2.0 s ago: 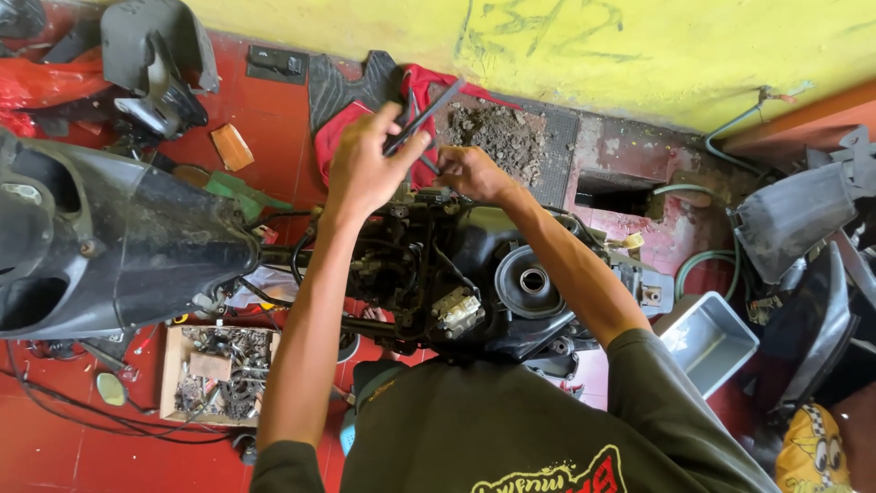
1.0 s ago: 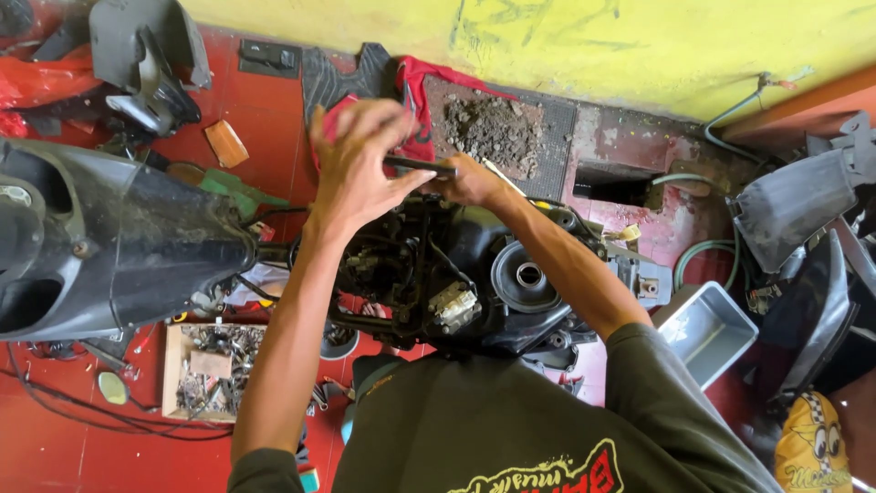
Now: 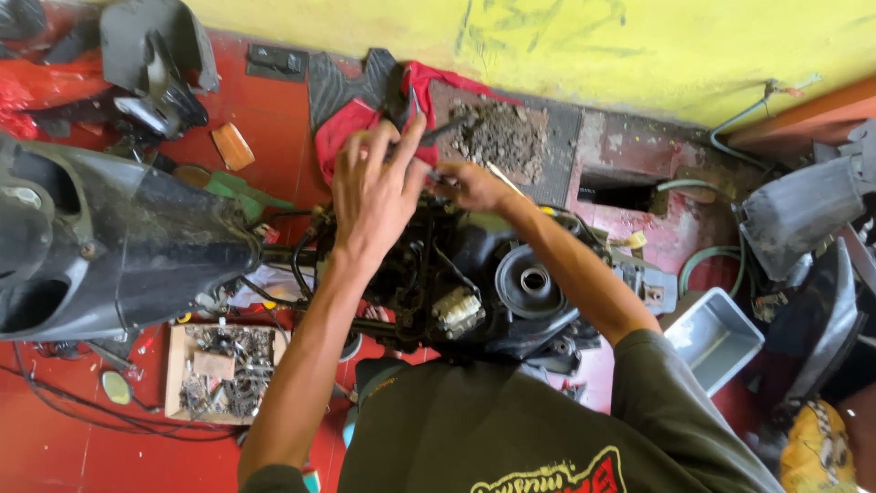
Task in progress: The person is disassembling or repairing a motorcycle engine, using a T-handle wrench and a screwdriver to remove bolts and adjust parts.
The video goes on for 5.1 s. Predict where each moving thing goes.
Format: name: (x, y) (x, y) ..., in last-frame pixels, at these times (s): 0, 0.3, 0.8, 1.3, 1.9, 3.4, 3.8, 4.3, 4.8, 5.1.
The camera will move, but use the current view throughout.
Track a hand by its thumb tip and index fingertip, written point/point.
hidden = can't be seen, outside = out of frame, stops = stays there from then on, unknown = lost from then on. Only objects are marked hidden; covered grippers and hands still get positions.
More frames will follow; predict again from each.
black T-handle wrench: (422, 142) (416, 154) (406, 148) (394, 152) (408, 155) (414, 166) (410, 194) (421, 168) (384, 177) (398, 169)
left hand: (416, 159)/(421, 121) (403, 150)/(413, 112) (349, 133)/(365, 65) (401, 163)/(395, 146) (402, 150)/(413, 138) (408, 144)/(414, 137) (404, 160)/(312, 129) (424, 169)/(427, 159) (384, 175)/(378, 194) (397, 153)/(354, 93)
right hand: (427, 195)/(433, 188) (438, 185)/(436, 182) (440, 186)/(435, 189) (423, 193)/(439, 184) (429, 195)/(435, 191) (445, 194)/(431, 190) (427, 209)/(435, 199) (435, 203)/(432, 193) (423, 195)/(426, 188) (430, 197)/(432, 187)

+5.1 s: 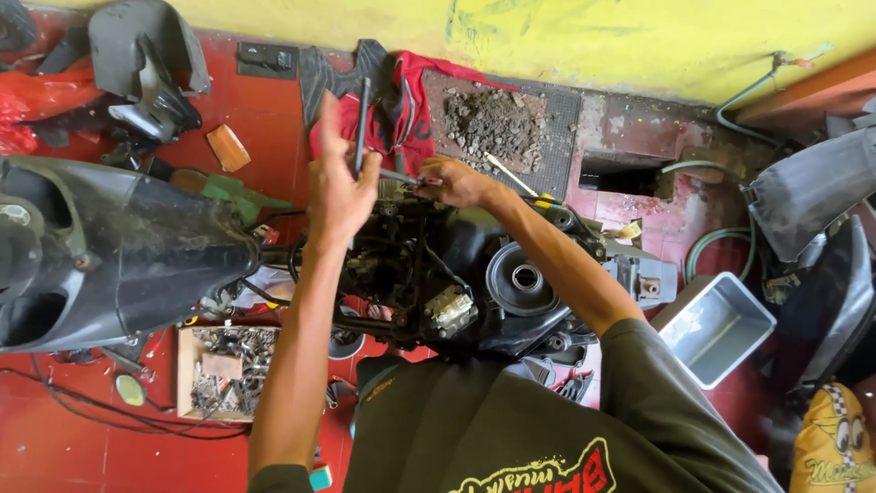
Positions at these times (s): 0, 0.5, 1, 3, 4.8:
black T-handle wrench: (381, 173) (391, 153) (403, 180) (486, 491) (410, 201)
left hand: (375, 157)/(326, 100) (370, 156)/(298, 125) (397, 165)/(336, 82) outside (444, 215)/(420, 236)
right hand: (417, 197)/(419, 188) (420, 192)/(425, 183) (425, 192)/(426, 179) outside/(536, 482) (386, 216)/(378, 180)

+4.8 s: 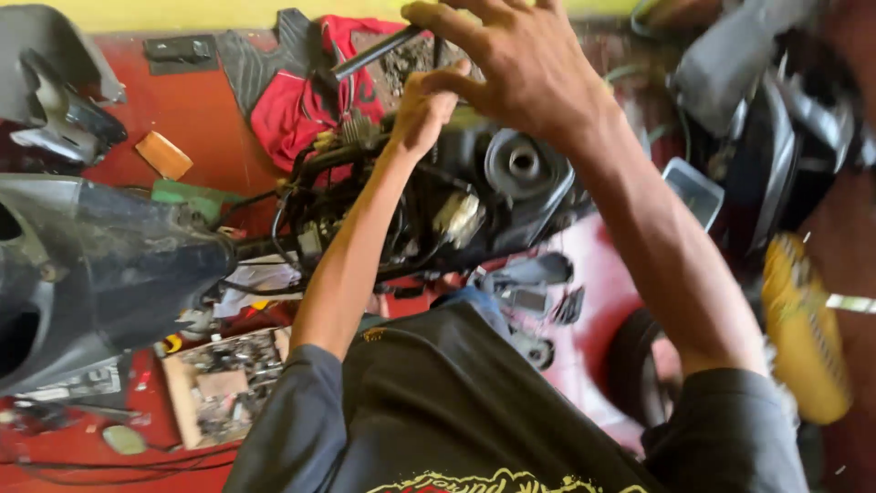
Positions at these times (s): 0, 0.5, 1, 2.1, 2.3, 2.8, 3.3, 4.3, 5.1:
black T-handle wrench: (438, 44) (396, 59) (382, 54) (378, 85) (373, 75) (368, 66) (368, 67) (567, 46) (424, 376)
left hand: (464, 70)/(444, 101) (441, 84)/(433, 100) (425, 108)/(428, 104) (432, 104)/(431, 110) (426, 100)/(421, 103) (415, 100)/(416, 106) (416, 97)/(411, 75) (373, 275)/(380, 267) (307, 319)/(303, 323)
right hand: (427, 48)/outside (395, 40)/(400, 37) (376, 32)/(385, 33) (395, 62)/(378, 73) (391, 58)/(374, 67) (384, 64)/(372, 58) (384, 96)/(366, 62) (554, 7)/(571, 64) (469, 384)/(475, 401)

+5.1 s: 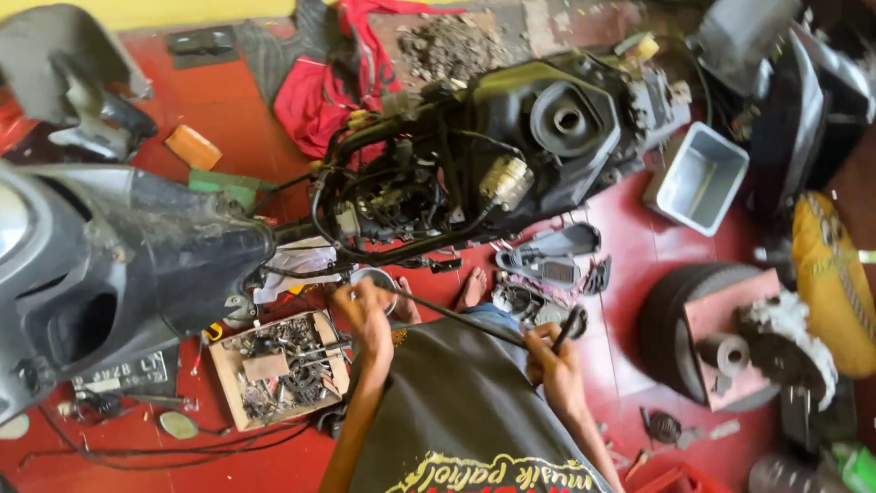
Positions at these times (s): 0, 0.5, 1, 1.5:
black T-handle wrench: (486, 329) (488, 374) (445, 378) (471, 397)
left hand: (367, 281)/(362, 286) (396, 282)/(407, 292) (441, 307)/(456, 320) (482, 328)/(480, 325)
right hand: (531, 333)/(539, 348) (524, 402)/(521, 402) (503, 459)/(472, 415) (505, 376)/(503, 358)

